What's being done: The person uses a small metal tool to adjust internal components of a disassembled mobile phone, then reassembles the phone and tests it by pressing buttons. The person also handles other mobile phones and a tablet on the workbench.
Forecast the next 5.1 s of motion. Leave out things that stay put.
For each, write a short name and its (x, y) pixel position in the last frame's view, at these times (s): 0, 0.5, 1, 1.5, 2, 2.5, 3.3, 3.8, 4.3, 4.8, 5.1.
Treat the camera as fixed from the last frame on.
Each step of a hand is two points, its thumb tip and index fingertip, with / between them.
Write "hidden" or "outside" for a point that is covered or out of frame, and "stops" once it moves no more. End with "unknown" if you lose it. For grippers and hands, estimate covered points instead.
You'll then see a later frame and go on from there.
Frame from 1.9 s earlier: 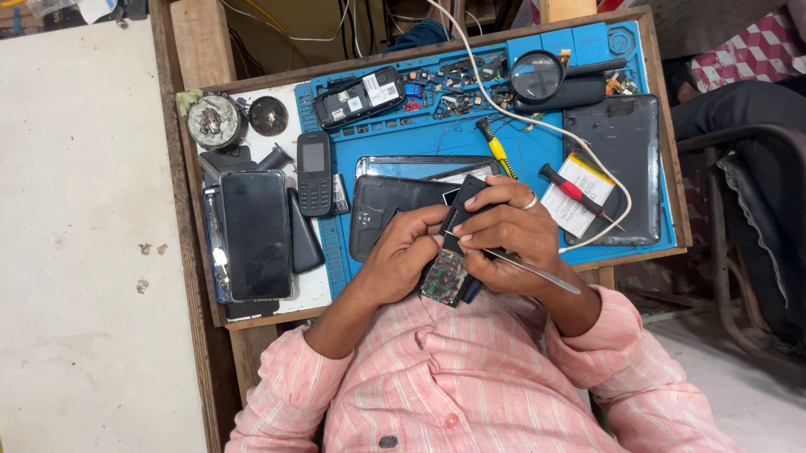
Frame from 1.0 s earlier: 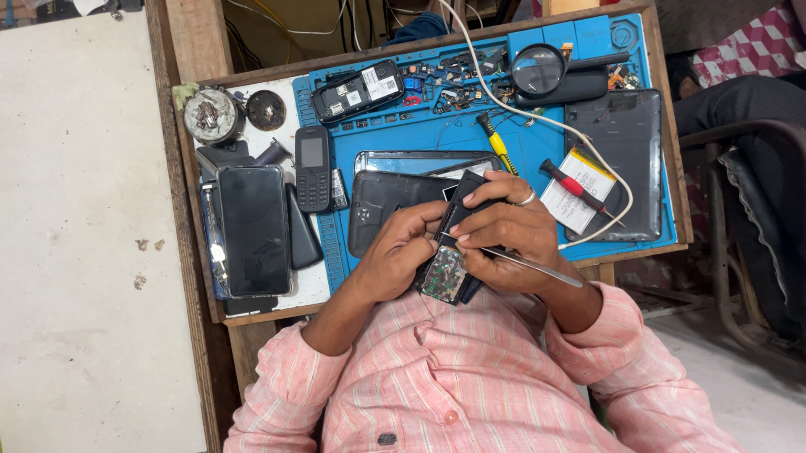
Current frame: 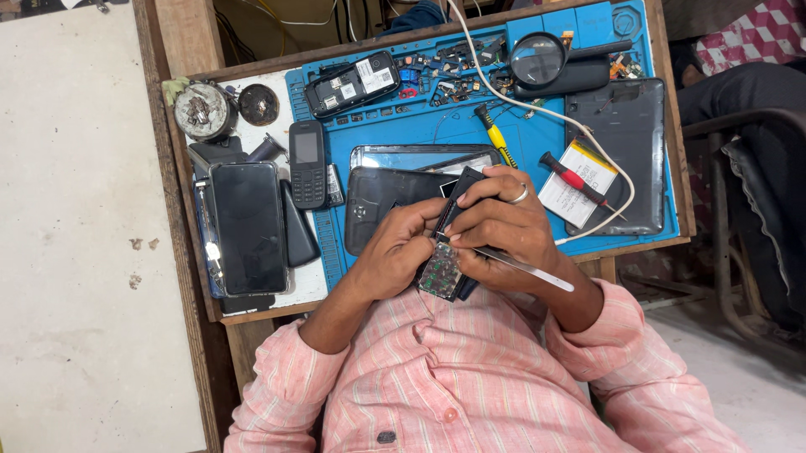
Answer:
metal tweezers: (508, 262) (515, 258) (514, 260) (512, 260) (512, 260) (512, 257) (518, 255) (515, 257) (522, 249) stops
left hand: (430, 241)/(458, 227) (431, 242)/(465, 222) (430, 244)/(465, 222) (431, 243)/(465, 223) (430, 242)/(464, 224) (431, 242)/(464, 221) (440, 240)/(468, 220) (440, 241)/(466, 227) (453, 224)/(464, 229) stops
right hand: (453, 240)/(465, 246) (456, 241)/(469, 242) (456, 246)/(467, 245) (455, 246)/(467, 245) (456, 240)/(467, 241) (459, 245)/(467, 241) (460, 237)/(472, 238) (458, 239)/(468, 239) (469, 223)/(481, 223) stops

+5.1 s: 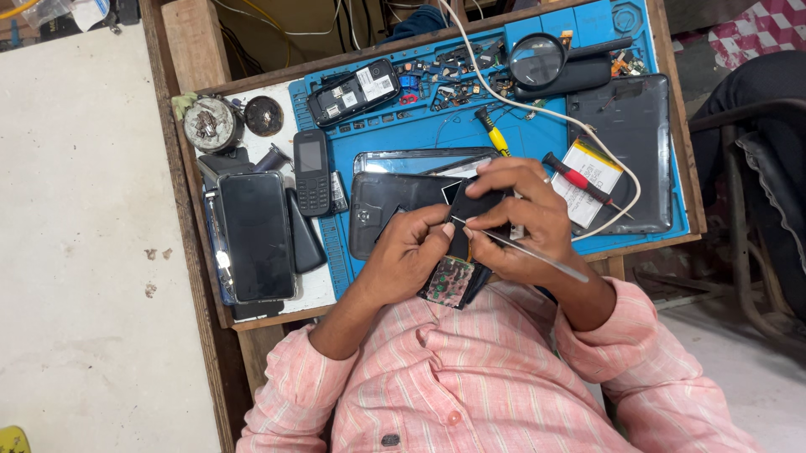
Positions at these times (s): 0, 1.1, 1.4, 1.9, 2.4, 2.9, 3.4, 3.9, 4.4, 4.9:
disassembled black phone with exposed circuit board: (461, 243) (463, 241) (462, 242) (463, 240) (462, 239) (462, 239) (461, 238) (473, 232) (470, 226) (466, 224)
metal tweezers: (520, 248) (519, 249) (522, 248) (517, 252) (520, 249) (523, 250) (517, 253) (527, 236) (573, 196) (530, 237)
left hand: (449, 227)/(461, 236) (449, 231)/(463, 231) (444, 235)/(465, 233) (445, 234)/(462, 231) (442, 241)/(464, 226) (441, 242)/(464, 225) (446, 237)/(465, 227) (454, 235)/(471, 213) (453, 225)/(469, 197) (453, 224)/(465, 192)
right hand: (470, 231)/(478, 223) (468, 234)/(475, 224) (467, 236)/(475, 229) (466, 233)/(474, 228) (468, 239)/(474, 232) (468, 239)/(476, 232) (467, 239)/(470, 233) (474, 224)/(480, 214) (529, 186)/(517, 174) (486, 216)/(490, 210)

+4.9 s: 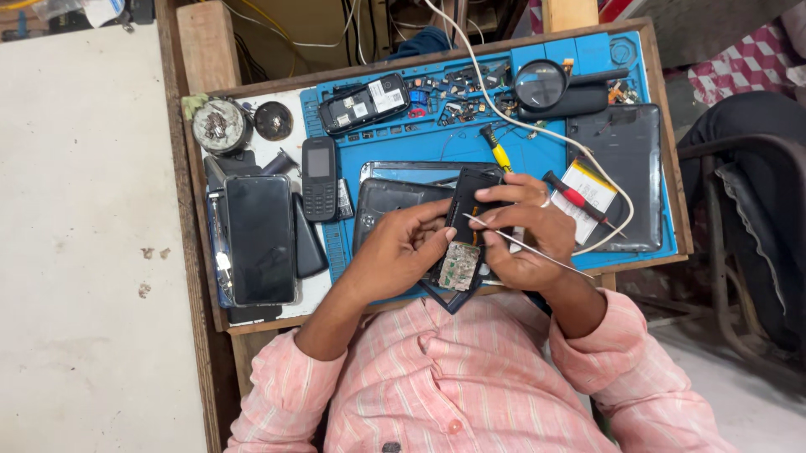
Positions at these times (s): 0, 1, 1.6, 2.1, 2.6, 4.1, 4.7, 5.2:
metal tweezers: (529, 248) (521, 252) (512, 258) stops
left hand: (453, 233)/(466, 202) (446, 249)/(467, 208) (437, 245)/(468, 206) (440, 243)/(468, 203) (439, 243)/(468, 206) (441, 236)/(465, 211) stops
right hand: (486, 226)/(492, 220) (473, 239)/(483, 235) (470, 242)/(479, 242) (469, 243)/(479, 241) (467, 242)/(477, 240) (466, 239)/(476, 243) (467, 239)/(477, 240) (472, 236)/(479, 237)

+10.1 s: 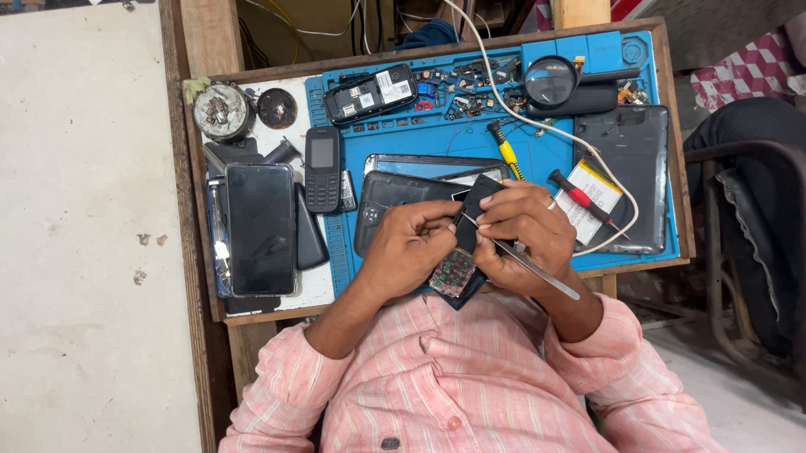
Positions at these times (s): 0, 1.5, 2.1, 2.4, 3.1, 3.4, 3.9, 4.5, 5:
left hand: (453, 232)/(470, 209) (451, 233)/(471, 211) (451, 233)/(471, 212) (451, 233)/(471, 212) (452, 235)/(470, 214) (453, 233)/(472, 215) (449, 233)/(471, 214) (448, 250)/(469, 213) (458, 264)/(471, 205)

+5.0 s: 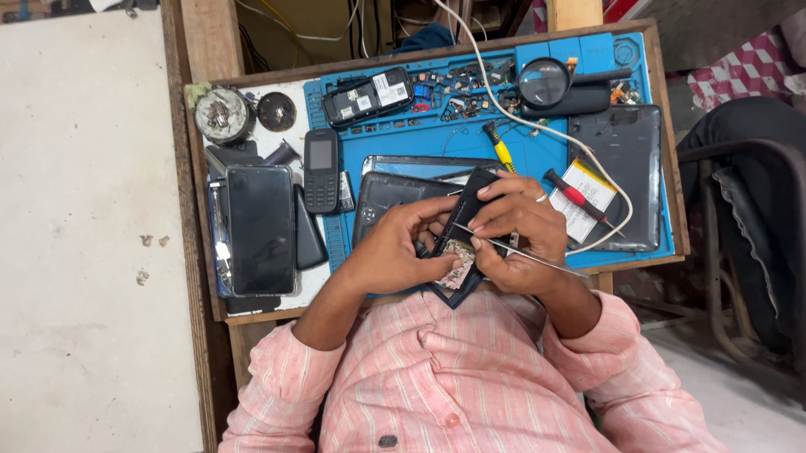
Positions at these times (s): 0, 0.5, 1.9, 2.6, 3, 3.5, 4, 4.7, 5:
left hand: (454, 263)/(467, 204) (454, 261)/(470, 203) (455, 260)/(464, 202) (454, 259)/(466, 203) (450, 247)/(469, 202) (443, 244)/(470, 203) stops

